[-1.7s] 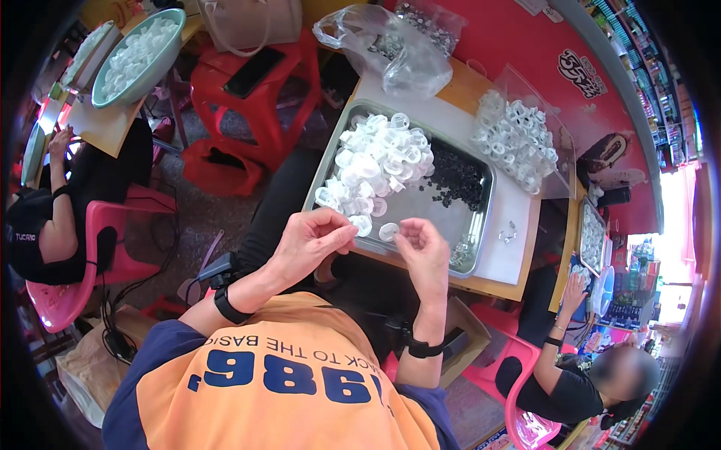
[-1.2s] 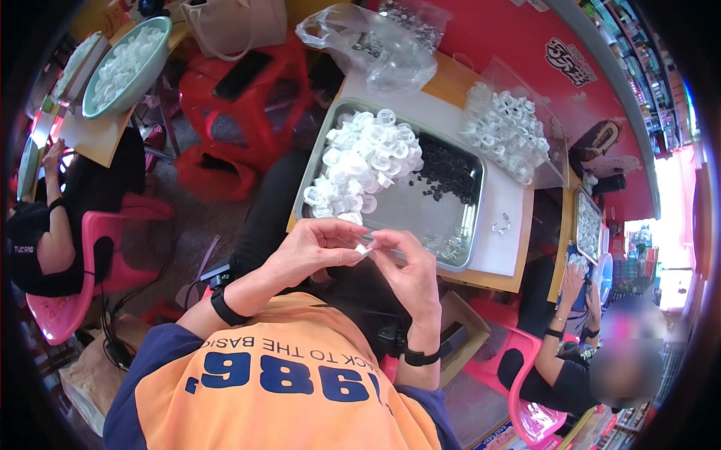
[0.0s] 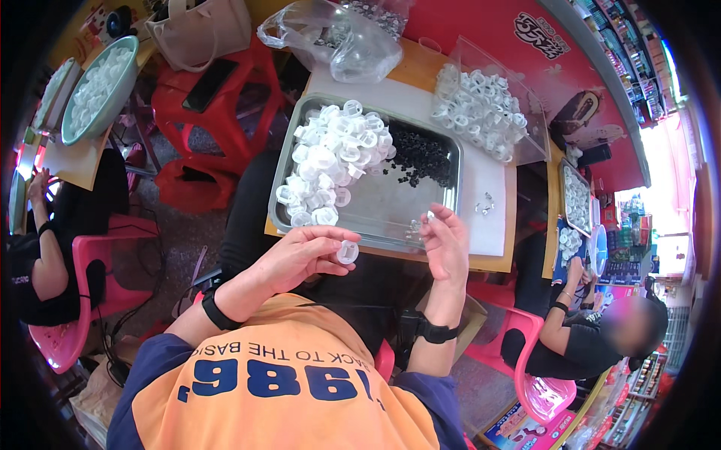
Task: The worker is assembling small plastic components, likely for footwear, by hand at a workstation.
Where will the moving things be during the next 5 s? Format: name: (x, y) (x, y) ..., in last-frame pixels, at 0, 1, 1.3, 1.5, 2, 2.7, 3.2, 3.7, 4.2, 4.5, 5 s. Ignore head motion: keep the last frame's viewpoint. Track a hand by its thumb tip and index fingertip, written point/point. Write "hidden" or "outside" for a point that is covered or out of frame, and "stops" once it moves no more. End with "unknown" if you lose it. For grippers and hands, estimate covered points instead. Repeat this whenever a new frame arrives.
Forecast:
white translucent plastic socket: (347, 252) (356, 255) (351, 265) (355, 260) (358, 253) (357, 253) (349, 253) (343, 254) (347, 256) (344, 264) (336, 296)
small silver metal clip: (430, 215) (369, 244) (362, 255) (367, 250) (360, 253) (357, 252) (349, 253) (344, 254) (348, 256) (346, 263) (338, 293)
small black insert: hidden hidden hidden hidden hidden hidden hidden hidden (415, 217) (400, 240) (369, 281)
left hand: (336, 240)/(354, 237) (359, 238)/(363, 242) (354, 243)/(359, 250) (352, 240)/(362, 245) (346, 238)/(361, 239) (345, 238)/(360, 241) (338, 234)/(353, 238) (332, 241)/(350, 238) (334, 245)/(352, 241) (334, 251)/(348, 251) (327, 280)/(341, 282)
right hand: (429, 218)/(427, 208) (372, 250)/(375, 242) (369, 256)/(371, 249) (373, 255)/(375, 248) (367, 261)/(370, 253) (362, 264)/(364, 252) (412, 209)/(414, 202) (404, 188)/(406, 182) (415, 220)/(417, 210) (404, 242)/(404, 232) (371, 284)/(371, 274)

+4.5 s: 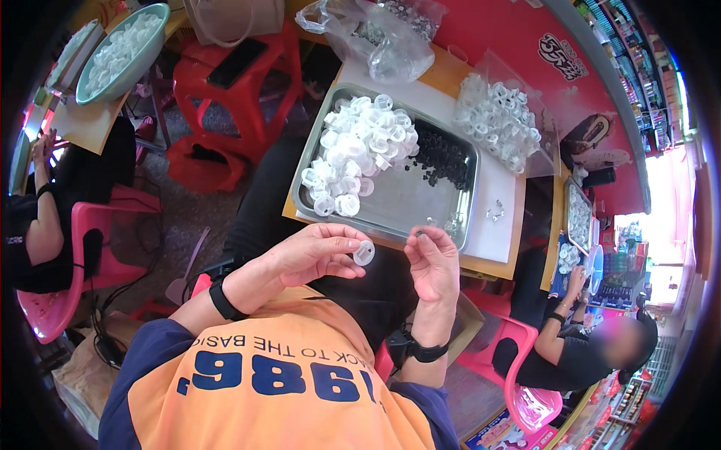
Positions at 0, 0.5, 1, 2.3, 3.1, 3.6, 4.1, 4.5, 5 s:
white translucent plastic socket: (363, 252) (352, 283) (345, 303) (342, 305) (343, 302) (354, 301) (361, 311) (358, 325) (355, 323)
small silver metal clip: (364, 252) (353, 282) hidden hidden hidden hidden hidden hidden hidden
small black insert: (418, 234) (386, 271) (350, 305) hidden hidden hidden hidden hidden hidden
left hand: (353, 239)/(366, 240) (344, 267)/(356, 271) (340, 279)/(351, 295) (345, 283)/(346, 295) (347, 283)/(345, 294) (345, 294)/(354, 288) (345, 313)/(352, 308) (340, 328)/(345, 328) (337, 323)/(345, 330)
right hand: (422, 236)/(423, 227) (388, 275)/(389, 264) (351, 308)/(356, 301) (350, 305)/(356, 302) (351, 300)/(355, 295) (358, 301)/(364, 294) (360, 311)/(370, 308) (356, 326)/(368, 328) (355, 325)/(363, 337)

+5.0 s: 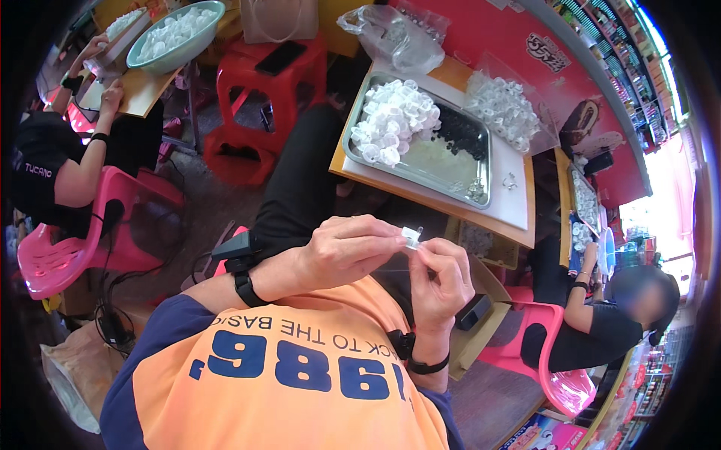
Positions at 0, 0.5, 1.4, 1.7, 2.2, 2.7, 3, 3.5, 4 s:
white translucent plastic socket: (410, 237) (428, 230) hidden hidden hidden hidden hidden hidden hidden
white translucent plastic socket: (389, 156) (389, 156) (389, 156) (390, 160) (396, 171) (383, 177) (384, 183) (381, 180) (379, 190)
left hand: (391, 243)/(403, 238) (393, 235)/(396, 227) (374, 212)/(377, 221) (375, 205)/(380, 215) (382, 179)/(392, 181) (379, 184)/(390, 176) (378, 183)/(391, 182) (378, 182)/(392, 179) (385, 188)/(390, 194)
right hand: (408, 246)/(419, 249) (438, 224)/(440, 221) (411, 150)/(420, 149) (398, 161)/(404, 159) (412, 177)/(411, 173) (411, 187)/(408, 187) (469, 184)/(471, 182) (477, 183)/(477, 183) (431, 198)/(427, 190)

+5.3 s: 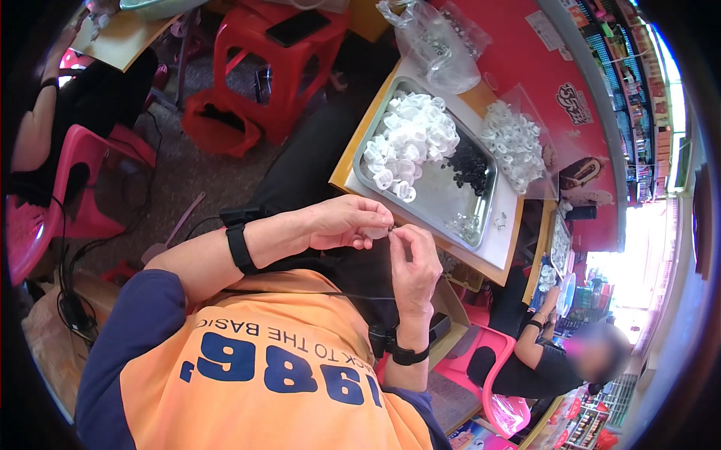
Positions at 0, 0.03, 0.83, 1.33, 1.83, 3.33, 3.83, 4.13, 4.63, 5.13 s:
white translucent plastic socket: (375, 231) (375, 231) (370, 239) (390, 228) (390, 229) (383, 234) (387, 230) (389, 237) stops
small black insert: hidden hidden hidden hidden hidden hidden hidden (442, 232) (427, 250) (419, 249)
left hand: (388, 216)/(384, 221) (388, 216)/(384, 221) (383, 226)/(382, 233) (386, 216)/(399, 218) (386, 219)/(396, 219) (381, 220)/(392, 223) (384, 218)/(398, 218) (386, 224)/(401, 225) stops
right hand: (393, 234)/(399, 230) (393, 235)/(399, 230) (390, 242)/(394, 236) (396, 239)/(402, 233) (392, 239)/(398, 234) (457, 181)/(457, 179) (451, 184)/(448, 180) (447, 235)/(445, 223) (425, 254)/(432, 240) (420, 254)/(428, 241)

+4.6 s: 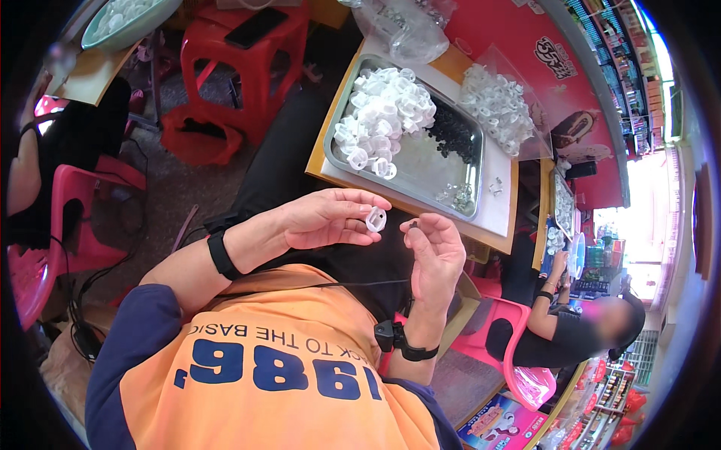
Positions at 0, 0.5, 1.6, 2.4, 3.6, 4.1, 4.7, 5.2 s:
white translucent plastic socket: (375, 219) (377, 221) (373, 228) (366, 233) (376, 217) (374, 216) (373, 212) (380, 215)
small black insert: (413, 225) (405, 226) (377, 223) hidden hidden hidden hidden hidden
left hand: (367, 205)/(384, 205) (368, 206)/(387, 207) (370, 205)/(378, 221) (370, 211)/(371, 226) (368, 214)/(373, 207) (367, 213)/(370, 207) (365, 209)/(364, 205) (368, 222)/(366, 214)
right hand: (412, 230)/(418, 214) (408, 231)/(414, 216) (382, 227)/(384, 218) (375, 230)/(376, 223) (378, 216)/(380, 213) (375, 216)/(379, 212) (371, 212)/(376, 209) (383, 221)/(391, 223)

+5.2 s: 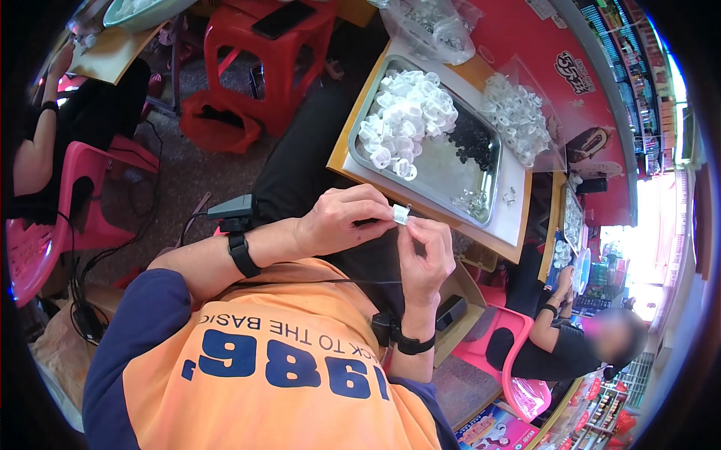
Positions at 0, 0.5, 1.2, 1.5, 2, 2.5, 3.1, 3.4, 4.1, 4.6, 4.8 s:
white translucent plastic socket: (400, 215) (400, 220) (396, 217) (399, 214) (399, 212) (396, 212) (407, 226) (407, 222) (400, 230) (398, 218) (393, 213)
left hand: (387, 221)/(387, 213) (386, 226)/(382, 221) (385, 223)/(381, 215) (386, 223)/(384, 215) (386, 219)/(385, 212) (385, 218)/(381, 213) (389, 237)/(390, 229) (392, 233)/(399, 215) (391, 246)/(412, 208) (387, 216)/(401, 208) (383, 209)/(397, 203)
right hand: (401, 222)/(410, 224) (402, 226)/(409, 231) (397, 225)/(407, 226) (398, 223)/(409, 225) (395, 222)/(408, 220) (392, 221)/(406, 222) (398, 231)/(419, 234) (400, 228)/(420, 223) (398, 234)/(415, 227) (396, 224)/(406, 213) (391, 221)/(401, 210)

